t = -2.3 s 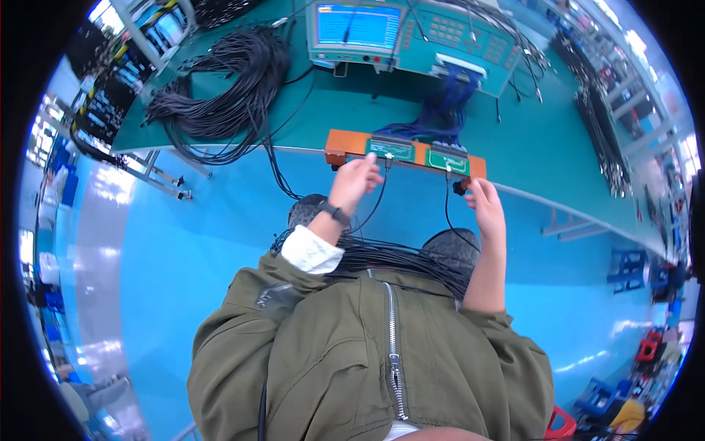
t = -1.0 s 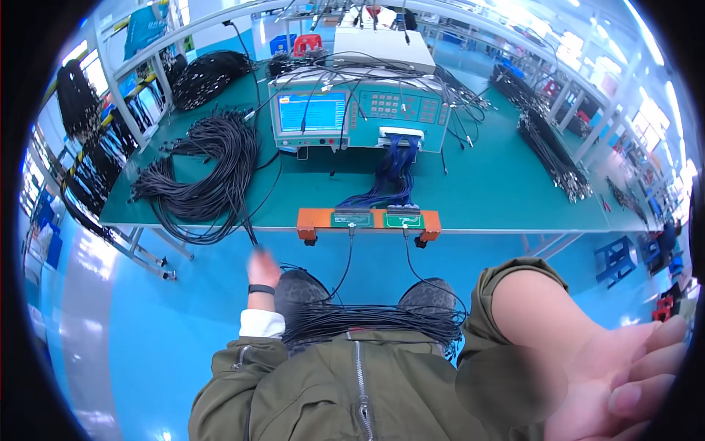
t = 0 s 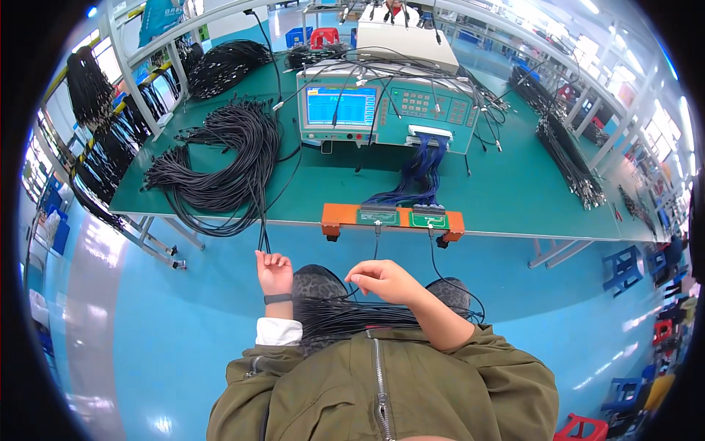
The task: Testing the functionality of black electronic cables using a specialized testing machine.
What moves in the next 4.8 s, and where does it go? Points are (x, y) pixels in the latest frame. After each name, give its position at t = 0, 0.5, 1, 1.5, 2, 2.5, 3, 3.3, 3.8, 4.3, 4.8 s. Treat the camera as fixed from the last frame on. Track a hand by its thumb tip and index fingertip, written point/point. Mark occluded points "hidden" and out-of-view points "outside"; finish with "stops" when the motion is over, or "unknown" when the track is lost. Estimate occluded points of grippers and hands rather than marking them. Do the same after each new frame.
black cable: (372, 256) (372, 256) (372, 256) (372, 256) (372, 256) (389, 303) (396, 301) (394, 303) (392, 305) (410, 306) (385, 311)
black cable: (263, 226) (295, 214) (358, 288) (387, 327) (396, 337) (397, 332) (402, 332) (401, 336) (399, 337) (414, 340) (405, 335)
left hand: (254, 253)/(261, 255) (328, 273)/(328, 275) (201, 270)/(203, 264) (183, 280)/(186, 274) (331, 247)/(326, 244) (365, 232)/(372, 236) (380, 229)/(389, 238) (373, 229)/(382, 239) (371, 228)/(380, 236) (368, 225)/(374, 232) (224, 314)/(221, 310)
right hand: (357, 279)/(350, 282) (320, 225)/(310, 239) (501, 265)/(488, 293) (577, 301)/(574, 295) (450, 226)/(440, 231) (424, 245)/(417, 258) (432, 232)/(423, 243) (432, 233)/(423, 244) (430, 226)/(420, 236) (480, 253)/(475, 246) (517, 330)/(517, 324)

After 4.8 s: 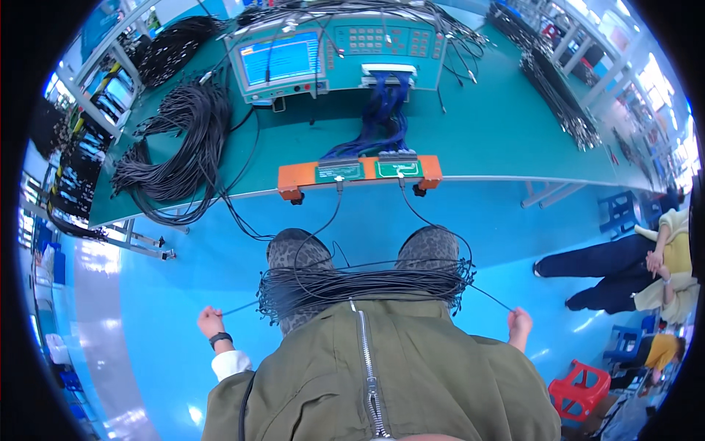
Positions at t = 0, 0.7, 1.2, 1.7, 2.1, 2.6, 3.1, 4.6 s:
bundle of black cables: (367, 286) (379, 291) (385, 296) (385, 294) (391, 287) (400, 263) (394, 275) (524, 318)
left hand: (210, 300)/(208, 297) (310, 268)/(301, 275) (312, 305)/(314, 288) (350, 294)/(347, 276) (365, 307)/(361, 286) (399, 283)/(390, 266) (387, 276)/(408, 257) (251, 229)/(251, 233)
right hand: (512, 286)/(512, 278) outside (471, 382)/(470, 377) (447, 308)/(450, 309) (443, 294)/(462, 282) (448, 271)/(469, 247) (469, 256)/(497, 238) (447, 278)/(444, 261)

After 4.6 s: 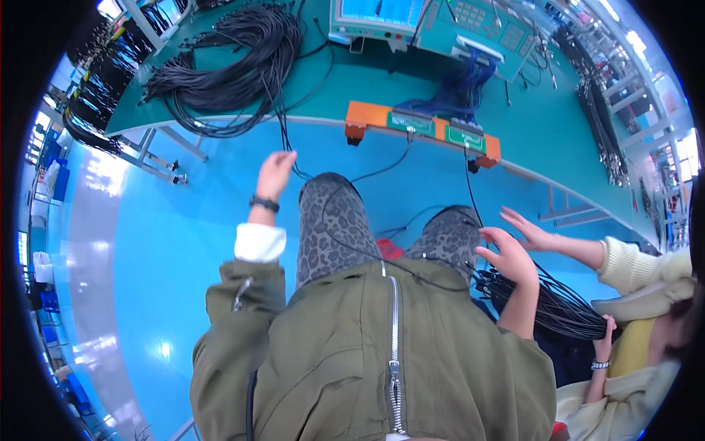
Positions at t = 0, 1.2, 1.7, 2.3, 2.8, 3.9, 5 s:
black cable: (281, 123) (269, 131) (283, 115) (336, 104) (355, 160) (286, 189) (407, 262)
left hand: (294, 157)/(290, 162) (271, 167)/(267, 164) (299, 166)/(299, 165) (269, 204)/(268, 197) (233, 191)/(239, 194) (193, 26)/(200, 20) (179, 183)/(182, 179)
right hand: (485, 251)/(484, 234) (517, 237)/(511, 237) (455, 167)/(443, 169) (369, 137)/(351, 144) (387, 239)/(374, 252) (258, 109)/(250, 101) (578, 254)/(578, 254)

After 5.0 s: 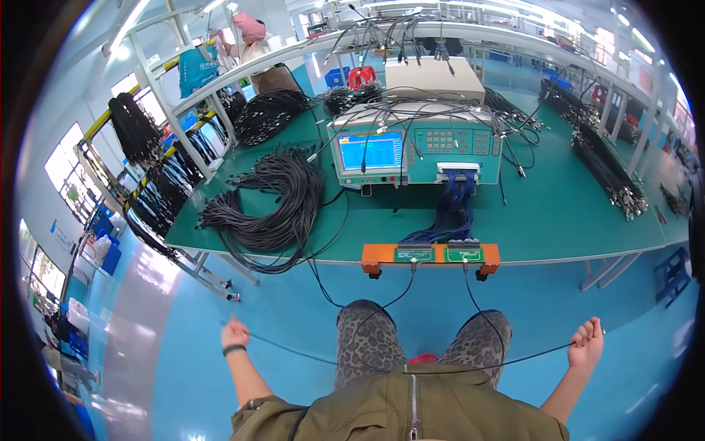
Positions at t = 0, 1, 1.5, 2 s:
black cable: (413, 373) (413, 373) (421, 376) (429, 373)
black cable: (413, 373) (409, 379) (420, 386) (422, 386)
left hand: (230, 304)/(233, 301) (333, 280)/(343, 285) (405, 271)/(410, 285) (404, 257)/(413, 268)
right hand: (600, 317)/(598, 318) (495, 278)/(488, 281) (476, 271)/(465, 282) (468, 259)/(460, 264)

